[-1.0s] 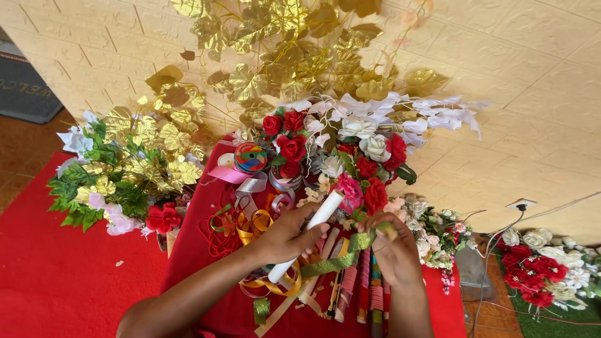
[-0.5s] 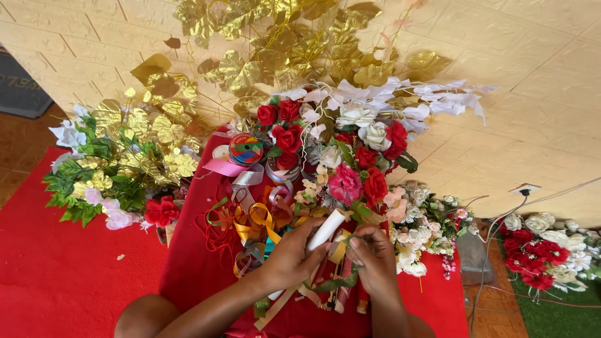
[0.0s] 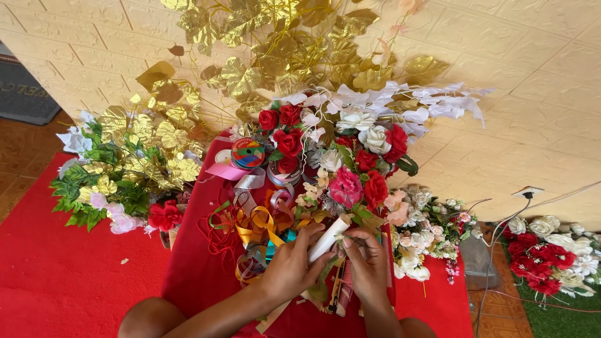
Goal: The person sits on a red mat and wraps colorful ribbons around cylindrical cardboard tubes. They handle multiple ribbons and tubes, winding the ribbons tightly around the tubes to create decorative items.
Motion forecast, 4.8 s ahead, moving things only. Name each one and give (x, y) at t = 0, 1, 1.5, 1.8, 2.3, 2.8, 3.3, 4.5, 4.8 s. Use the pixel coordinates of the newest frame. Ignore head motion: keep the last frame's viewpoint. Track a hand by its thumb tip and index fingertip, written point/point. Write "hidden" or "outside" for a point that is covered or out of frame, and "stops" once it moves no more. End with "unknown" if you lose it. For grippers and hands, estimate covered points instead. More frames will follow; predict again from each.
green-gold glitter ribbon: (326, 272) (332, 277) (331, 277) (331, 277) (331, 273) (331, 273) (327, 285) (338, 281) (330, 278)
left hand: (332, 258)/(323, 228) (326, 254)/(324, 229) (328, 254)/(326, 232) (328, 255)/(325, 231) (327, 257)/(326, 234) (327, 258)/(327, 235) (323, 248)/(323, 229) (331, 260)/(330, 238) (327, 256)/(325, 234)
right hand: (345, 243)/(345, 236) (347, 255)/(350, 255) (339, 246)/(347, 236) (343, 242)/(349, 240) (344, 244)/(351, 233) (344, 246)/(351, 232) (347, 244)/(350, 232) (344, 251)/(349, 246) (344, 244)/(351, 240)

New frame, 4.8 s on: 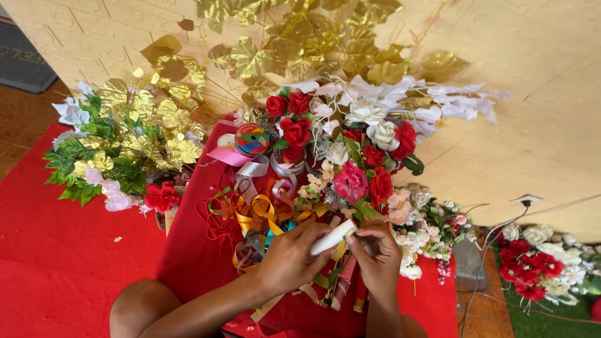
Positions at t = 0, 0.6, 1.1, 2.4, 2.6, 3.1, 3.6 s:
left hand: (332, 250)/(331, 228) (331, 254)/(331, 231) (332, 255)/(333, 234) (322, 258)/(352, 240) (322, 259)/(352, 238) (324, 258)/(346, 232) (329, 258)/(344, 226)

